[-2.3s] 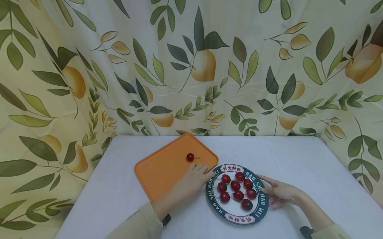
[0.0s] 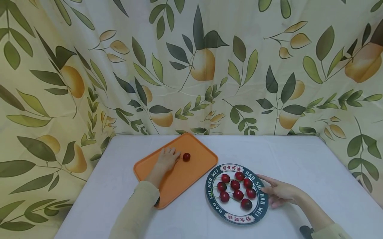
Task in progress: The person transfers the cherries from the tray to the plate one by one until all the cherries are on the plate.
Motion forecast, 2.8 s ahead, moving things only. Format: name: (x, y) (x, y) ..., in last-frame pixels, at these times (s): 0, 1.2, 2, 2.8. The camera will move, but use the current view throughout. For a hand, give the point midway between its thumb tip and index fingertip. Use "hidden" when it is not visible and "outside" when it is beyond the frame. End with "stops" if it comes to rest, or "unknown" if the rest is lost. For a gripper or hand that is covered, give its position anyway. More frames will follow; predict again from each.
dark red cherry with stem: (187, 157) (204, 153) (227, 174) (236, 198)
left hand: (186, 158) (201, 155) (223, 177) (234, 203)

